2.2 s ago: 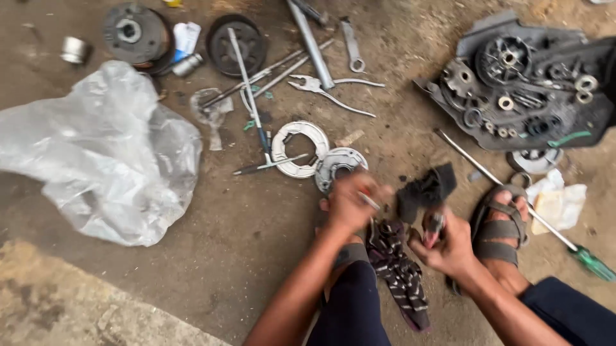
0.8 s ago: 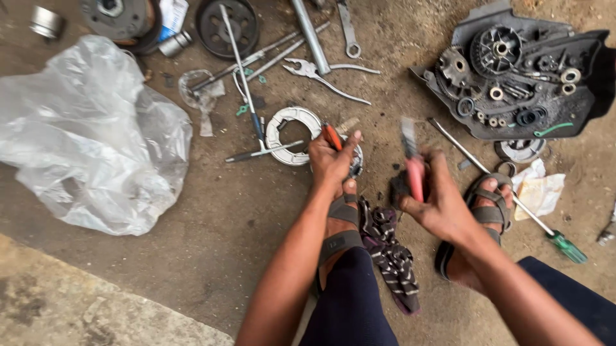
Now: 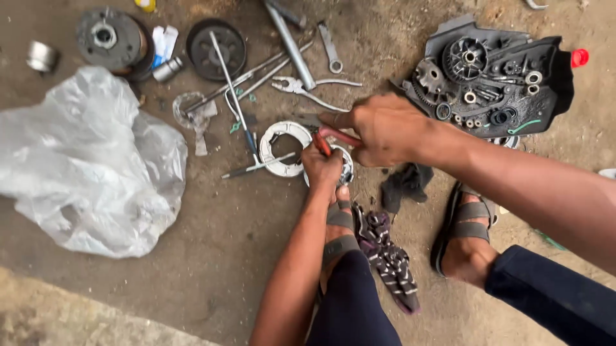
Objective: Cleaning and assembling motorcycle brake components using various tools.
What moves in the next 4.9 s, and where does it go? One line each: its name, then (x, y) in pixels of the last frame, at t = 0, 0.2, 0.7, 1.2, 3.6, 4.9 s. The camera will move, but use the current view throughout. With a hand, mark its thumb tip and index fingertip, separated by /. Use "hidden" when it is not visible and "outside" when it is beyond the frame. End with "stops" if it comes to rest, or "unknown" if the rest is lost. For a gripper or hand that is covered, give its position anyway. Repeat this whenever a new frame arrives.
pink-handled combination pliers: (332, 133) (321, 119) (320, 98) (383, 104) hidden (421, 206)
red-handled circlip pliers: (322, 145) (316, 144) (312, 147) (291, 161) (265, 145) (301, 183)
left hand: (337, 149)/(331, 146) (335, 150)/(328, 151) (331, 152)/(324, 150) (313, 145)/(301, 154) (265, 174)/(222, 149) (301, 168)/(297, 171)
right hand: (356, 137)/(317, 95) (346, 136)/(334, 115) (346, 133)/(317, 87) (405, 146)/(386, 77) unknown

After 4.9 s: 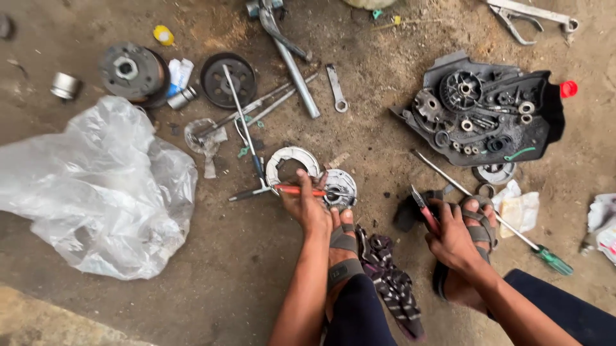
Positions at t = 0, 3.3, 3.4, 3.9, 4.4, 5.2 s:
pink-handled combination pliers: (425, 211) (439, 228) (440, 227) (426, 228) (440, 218) (453, 219)
red-handled circlip pliers: (308, 191) (382, 152) stops
left hand: (304, 173)/(301, 177) (339, 250)/(324, 238) (346, 243)/(331, 234) (336, 266)/(325, 249) (312, 262)/(299, 246) (354, 148)/(351, 132)
right hand: (429, 234)/(433, 200) (435, 235)/(427, 228) (439, 235)/(432, 217) (423, 240)/(415, 217) (430, 240)/(440, 213) (442, 240)/(450, 215)

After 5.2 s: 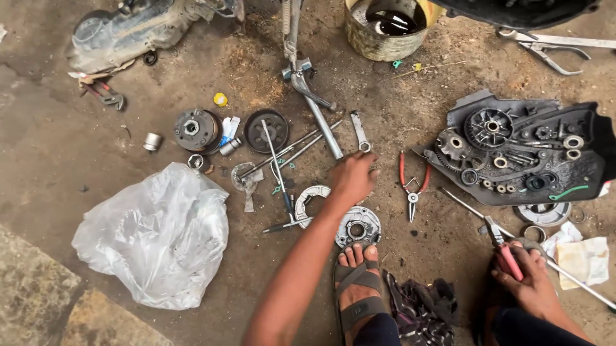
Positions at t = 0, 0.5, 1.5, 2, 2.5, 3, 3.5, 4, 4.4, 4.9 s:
pink-handled combination pliers: (504, 252) (501, 247) hidden hidden hidden (527, 239) (522, 233) (523, 233) (527, 238) (518, 238)
short flat ring spanner: (360, 132) (353, 128) (388, 185) (383, 166) (377, 173) (350, 202) (352, 206) (354, 204) (359, 207) (360, 209)
left hand: (377, 172)/(375, 157) (369, 156)/(374, 142) (387, 187)/(395, 180) (385, 172)/(380, 170) (368, 167)/(372, 171) (350, 199)/(349, 199) (353, 205)/(351, 205) (356, 205)/(352, 208) (361, 208)/(355, 209) (365, 209)/(361, 208)

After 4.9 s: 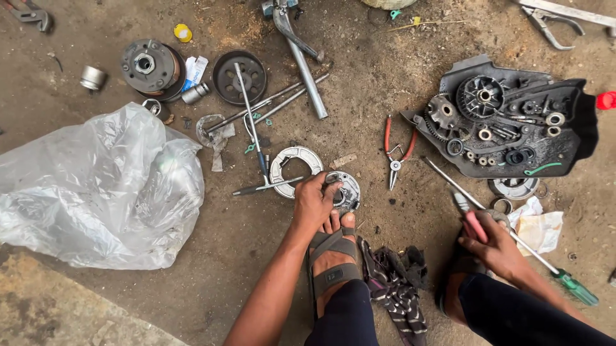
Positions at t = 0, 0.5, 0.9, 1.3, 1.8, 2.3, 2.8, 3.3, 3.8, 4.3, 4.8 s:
pink-handled combination pliers: (472, 218) (363, 172) (350, 154) (348, 152) (339, 186) (367, 156) (372, 164) (390, 177) (388, 179) (364, 178) (320, 196)
short flat ring spanner: (330, 181) (335, 180) (337, 180) (336, 187) (333, 184) (329, 180) (326, 178) (322, 194) (321, 197) (323, 197) hidden
left hand: (338, 184)/(333, 182) (341, 184)/(339, 179) (343, 185)/(342, 180) (344, 189)/(340, 187) (341, 191)/(340, 183) (336, 182)/(335, 178) (335, 179)/(334, 176) (330, 192)/(330, 186) (329, 193)/(328, 188) (334, 192)/(337, 195) (343, 194)/(326, 185)
right hand: (465, 240)/(472, 213) (400, 207)/(349, 157) (363, 179)/(336, 141) (360, 181)/(342, 133) (352, 201)/(329, 172) (382, 187)/(362, 129) (386, 199)/(370, 141) (395, 215)/(395, 156) (391, 215)/(391, 157) (379, 212)/(368, 151) (350, 202)/(298, 194)

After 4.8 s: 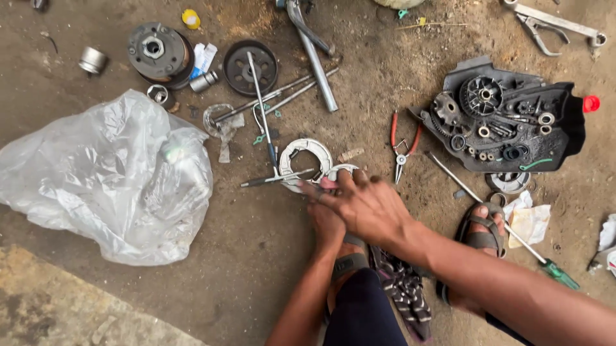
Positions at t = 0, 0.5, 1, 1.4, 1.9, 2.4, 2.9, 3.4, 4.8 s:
pink-handled combination pliers: (327, 187) (335, 184) (328, 195) (341, 188) (326, 195) (349, 197) (412, 161) (424, 167) (466, 278)
round metal plate with centre hole: (343, 177) (343, 177) (343, 177) (343, 177) (343, 177) (343, 177) (343, 177) (343, 177) (366, 168)
short flat ring spanner: hidden hidden hidden hidden hidden hidden (331, 183) (335, 183) (385, 217)
left hand: (344, 186)/(327, 177) (344, 190)/(334, 173) (340, 190)/(335, 192) (335, 184)/(333, 185) (344, 194)/(342, 196) (345, 196)/(344, 195) (345, 186)/(340, 183) (344, 181)/(343, 176) (383, 180)/(353, 138)
right hand: (358, 193)/(305, 186) (349, 205)/(314, 181) (352, 217)/(309, 193) (353, 207)/(317, 183) (348, 220)/(309, 188) (357, 230)/(333, 184) (413, 192)/(416, 142) (424, 198)/(427, 146) (441, 208)/(458, 188)

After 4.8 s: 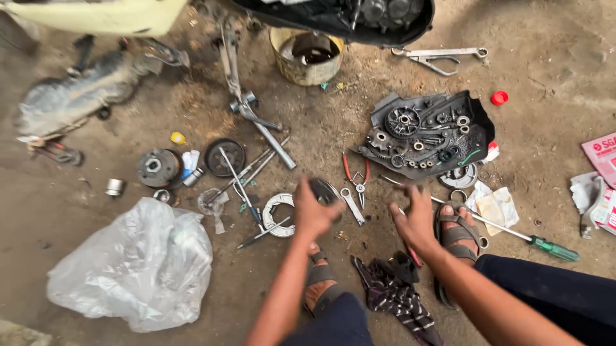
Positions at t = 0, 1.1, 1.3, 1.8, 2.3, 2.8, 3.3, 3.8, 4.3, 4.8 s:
round metal plate with centre hole: (323, 193) outside (348, 287) (367, 282) outside hidden outside outside (490, 241) (247, 323)
dark purple striped rag: (395, 296) (571, 255) hidden hidden hidden outside hidden hidden hidden outside
small black cloth: (402, 267) (560, 173) outside outside outside outside hidden hidden outside outside
left hand: (340, 198)/(312, 177) (205, 337)/(335, 148) (278, 244)/(357, 136) (312, 213)/(382, 163) outside/(364, 117) unknown
right hand: (393, 205)/(398, 187) (489, 182)/(511, 158) (360, 324)/(390, 245) (418, 297)/(385, 268) (581, 202)/(498, 171) outside/(425, 313) outside/(563, 326) outside/(614, 203) (543, 186)/(494, 212) (385, 311)/(389, 298)

